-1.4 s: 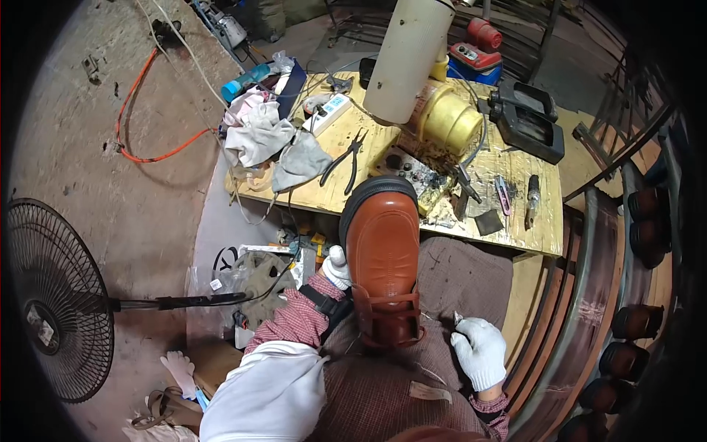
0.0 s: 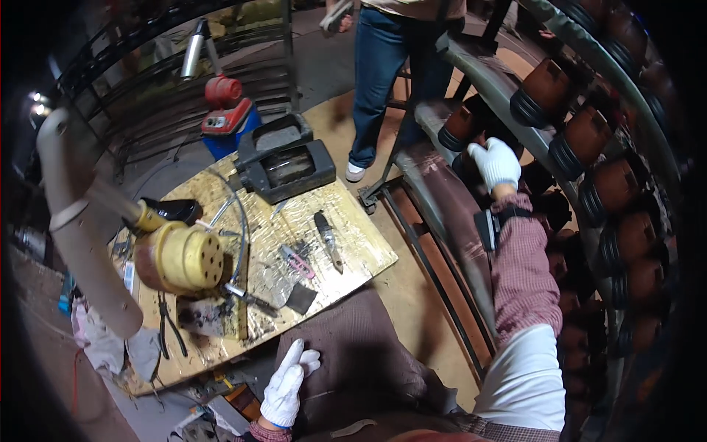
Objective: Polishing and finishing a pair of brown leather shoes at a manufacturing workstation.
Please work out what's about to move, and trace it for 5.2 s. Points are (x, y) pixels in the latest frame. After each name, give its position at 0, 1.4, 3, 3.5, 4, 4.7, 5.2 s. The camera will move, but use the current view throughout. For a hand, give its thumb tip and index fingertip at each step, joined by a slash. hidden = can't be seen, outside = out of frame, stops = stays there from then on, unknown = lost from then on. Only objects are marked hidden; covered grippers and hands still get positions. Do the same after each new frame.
brown leather shoe: (475, 164) (200, 386) (157, 342) (153, 360) (174, 361) (316, 359) (493, 154)
left hand: (295, 367)/(298, 344) (203, 405)/(219, 360) (133, 351)/(129, 338) (128, 368)/(132, 346) (160, 360)/(166, 332) (252, 365)/(270, 334) (299, 357)/(304, 341)
right hand: (470, 146)/(485, 148) (357, 394)/(343, 372) (237, 382)/(200, 371) (354, 390)/(350, 383) (362, 376)/(355, 365) (377, 418)/(370, 398) (476, 146)/(490, 128)

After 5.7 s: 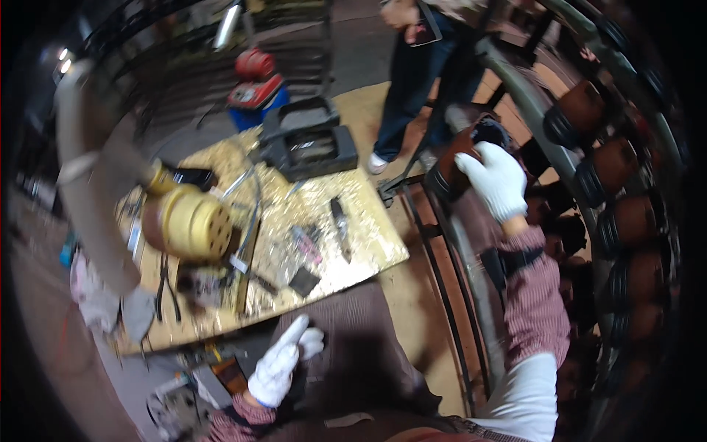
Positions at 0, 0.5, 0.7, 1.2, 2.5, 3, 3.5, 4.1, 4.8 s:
brown leather shoe: (464, 158) (235, 341) (204, 305) (208, 319) (179, 303) (128, 278) (148, 321) (147, 331) (266, 347)
left hand: (289, 347)/(302, 321) (215, 354)/(221, 331) (193, 329)/(193, 306) (179, 332)/(182, 308) (149, 313)/(167, 291) (110, 274)/(102, 270) (132, 318)/(126, 307) (127, 345)/(140, 312) (215, 357)/(248, 328)
right hand: (463, 156)/(476, 156) (348, 427)/(327, 404) (357, 397)/(348, 370) (349, 388)/(337, 365) (362, 375)/(351, 357) (354, 367)/(342, 347) (214, 357)/(180, 343) (367, 370)/(368, 360) (365, 399)/(366, 371)

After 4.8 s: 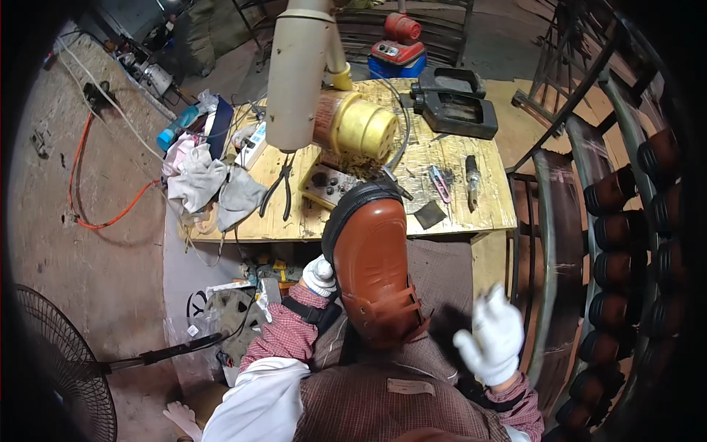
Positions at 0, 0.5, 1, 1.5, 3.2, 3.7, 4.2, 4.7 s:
brown leather shoe: (373, 263) (347, 297) (328, 275) (299, 246) (600, 160) stops
brown leather shoe: hidden hidden hidden hidden (666, 152) (341, 273) (310, 202) (280, 218)
left hand: (316, 259)/(355, 244) (317, 267)/(347, 267) (284, 251)/(324, 247) (268, 239)/(311, 227) (413, 258)/(427, 241) (291, 246)/(342, 235) (279, 201)/(312, 187) (245, 228)/(276, 200)
right hand: (456, 333)/(476, 298) (416, 229)/(390, 214) (374, 202)/(384, 200) (319, 167)/(325, 166) (649, 127)/(655, 137) (415, 366)/(405, 343) (444, 337)/(447, 310) (442, 331)/(443, 304)

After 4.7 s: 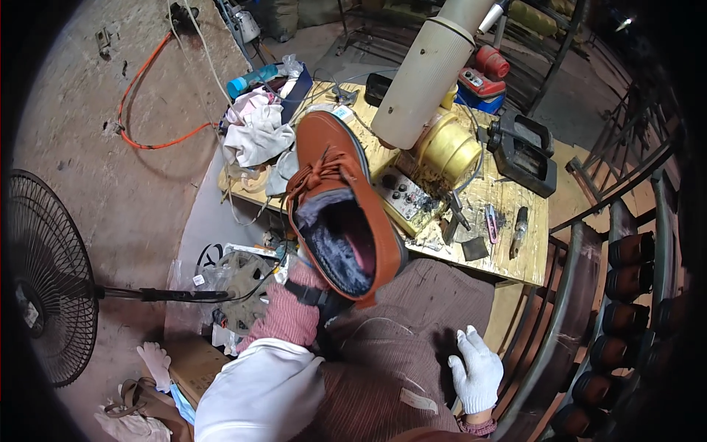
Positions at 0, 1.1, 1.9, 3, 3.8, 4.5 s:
brown leather shoe: (342, 204) (356, 133) (327, 185) (633, 285) hidden hidden
brown leather shoe: hidden hidden hidden hidden (663, 309) (364, 191)
left hand: (298, 201)/(338, 185) (340, 114)/(306, 120) (285, 174)/(297, 165) (511, 268)/(525, 236) (451, 299)/(470, 284) (342, 179)/(367, 172)
right hand: (450, 360)/(460, 335) (443, 325)/(448, 299) (434, 347)/(436, 341) (540, 381)/(563, 368) (631, 321)/(637, 327) (446, 356)/(460, 329)

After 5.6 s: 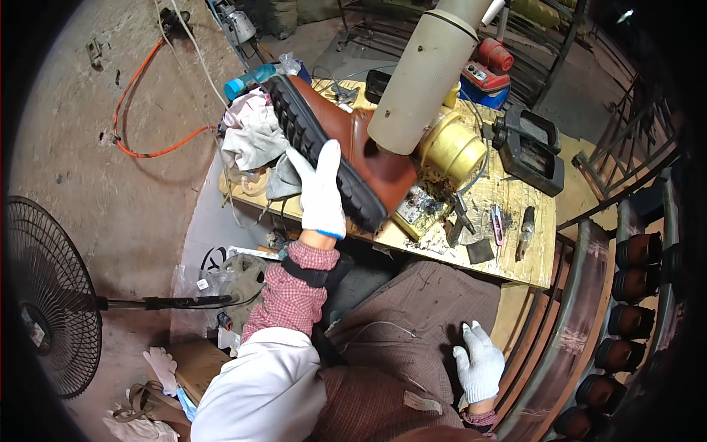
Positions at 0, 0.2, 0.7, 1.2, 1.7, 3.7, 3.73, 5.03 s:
brown leather shoe: (345, 152) (358, 126) (342, 191) (351, 237) (382, 242) hidden hidden hidden
brown leather shoe: hidden hidden hidden hidden hidden (375, 213) (373, 209) (354, 208)
left hand: (326, 158)/(312, 140) (350, 126)/(304, 119) (326, 191)/(302, 178) (302, 229)/(359, 215) (334, 238)/(377, 230) (344, 208)/(369, 201) (344, 204)/(368, 197) (325, 204)/(348, 186)
right hand: (456, 350)/(467, 329) (454, 337)/(463, 314) (382, 250)/(374, 230) (453, 350)/(459, 341) (429, 355)/(430, 328) (456, 363)/(481, 334) (459, 362)/(483, 335) (446, 355)/(458, 331)

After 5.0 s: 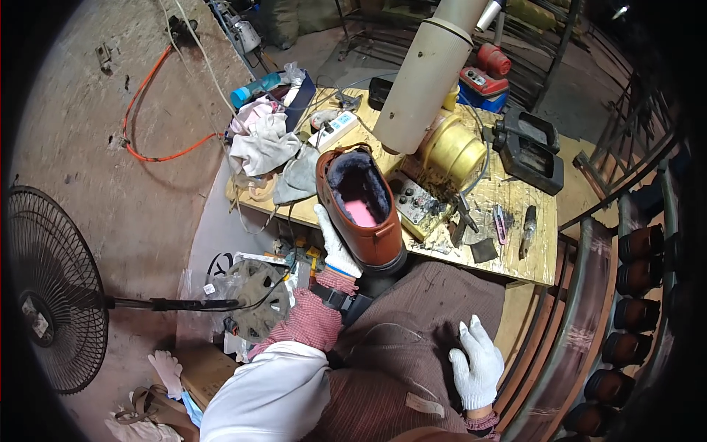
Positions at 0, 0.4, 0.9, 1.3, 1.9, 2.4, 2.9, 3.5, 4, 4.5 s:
brown leather shoe: (361, 208) (371, 217) (349, 143) (356, 151) (344, 194) (368, 242) (389, 266) hidden hidden hidden
left hand: (332, 207)/(353, 190) (322, 205)/(354, 197) (333, 152)/(320, 129) (337, 136)/(314, 135) (303, 195)/(322, 180) (323, 240)/(371, 226) (338, 254)/(364, 251) (496, 312)/(513, 286) (465, 305)/(485, 286) (358, 236)/(400, 236)
right hand: (454, 353)/(464, 328) (455, 353)/(467, 330) (457, 346)/(468, 324) (443, 290)/(445, 260) (462, 329)/(464, 322) (524, 257)/(540, 233) (474, 336)/(471, 319) unknown

